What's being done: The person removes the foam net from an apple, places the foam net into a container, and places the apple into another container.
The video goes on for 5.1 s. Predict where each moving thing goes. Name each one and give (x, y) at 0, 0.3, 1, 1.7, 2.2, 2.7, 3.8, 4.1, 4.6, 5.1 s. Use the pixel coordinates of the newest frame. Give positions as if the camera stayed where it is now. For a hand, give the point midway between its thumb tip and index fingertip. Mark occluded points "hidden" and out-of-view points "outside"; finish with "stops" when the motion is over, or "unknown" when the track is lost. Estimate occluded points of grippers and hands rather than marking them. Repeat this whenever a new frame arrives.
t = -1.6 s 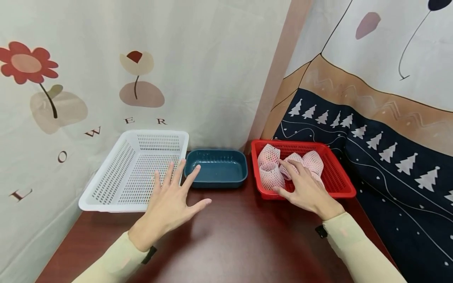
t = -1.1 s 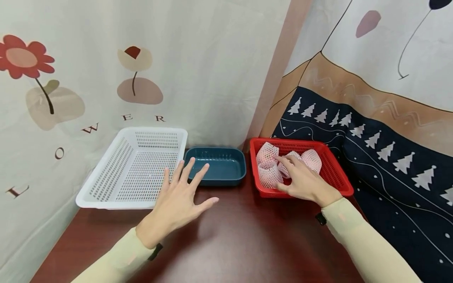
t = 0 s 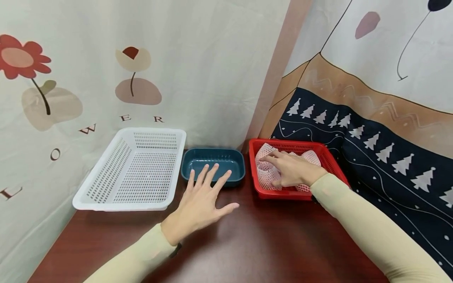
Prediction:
left hand: (228, 188) (234, 188) (243, 187) (247, 188) unknown
right hand: (259, 172) (260, 172) (258, 173) (258, 178) (258, 182) (260, 185) stops

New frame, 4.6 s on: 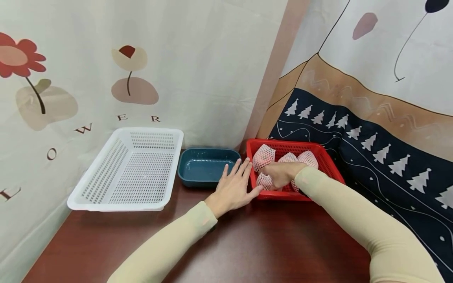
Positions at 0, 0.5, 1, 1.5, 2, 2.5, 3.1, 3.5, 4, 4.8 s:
red apple: (265, 181) (266, 181) (268, 180) (269, 178) (270, 177) (271, 175) (269, 173) (270, 170) (271, 167) (271, 171)
white foam net: (265, 181) (266, 181) (268, 179) (269, 176) (270, 175) (272, 173) (270, 171) (272, 168) (275, 165) (275, 169)
right hand: (258, 184) (259, 184) (260, 180) (260, 176) (261, 173) (261, 171) (261, 167) (263, 163) (267, 160) (267, 164)

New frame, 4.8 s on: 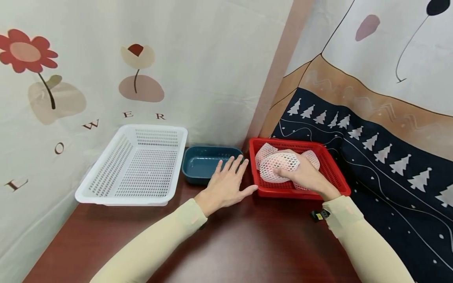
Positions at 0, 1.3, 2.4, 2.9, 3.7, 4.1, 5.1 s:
red apple: (274, 169) (259, 178) (243, 187) (233, 195) (224, 205) (225, 205) (229, 203)
white foam net: (277, 167) (263, 176) (246, 185) (236, 194) (225, 203) (227, 204) (229, 203)
left hand: (245, 174) (221, 179) (208, 181) (201, 181) (198, 184) unknown
right hand: (270, 162) (255, 171) (239, 180) (229, 189) (218, 200) (223, 196) (225, 197)

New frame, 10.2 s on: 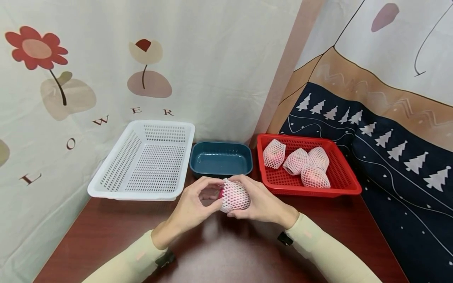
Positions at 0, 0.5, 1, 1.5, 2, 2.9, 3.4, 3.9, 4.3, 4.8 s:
red apple: (233, 196) (231, 196) (230, 195) (230, 195) (229, 195) (224, 193) (222, 193) (216, 195) stops
white foam net: (235, 196) (235, 196) (234, 196) (235, 196) (235, 196) (235, 193) (236, 193) (243, 187) (245, 185) (247, 185)
right hand: (221, 198) (222, 199) (222, 199) (223, 199) (225, 198) (228, 194) (232, 190) (241, 179) (243, 179) (247, 181)

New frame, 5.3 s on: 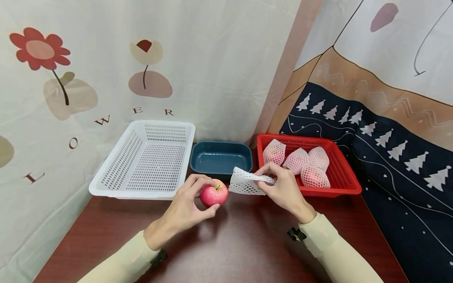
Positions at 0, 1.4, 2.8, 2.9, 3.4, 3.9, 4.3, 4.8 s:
red apple: (214, 193) (209, 197) (210, 196) (210, 196) (209, 195) (207, 192) (205, 188) (201, 180)
white foam net: (248, 182) (234, 160) (220, 154) (220, 155) (220, 163) (220, 165) stops
left hand: (210, 197) (209, 198) (210, 202) (210, 201) (209, 199) (207, 196) (206, 193) (202, 182)
right hand: (250, 179) (236, 156) (219, 149) (217, 151) (218, 165) (219, 167) (219, 164) (220, 162)

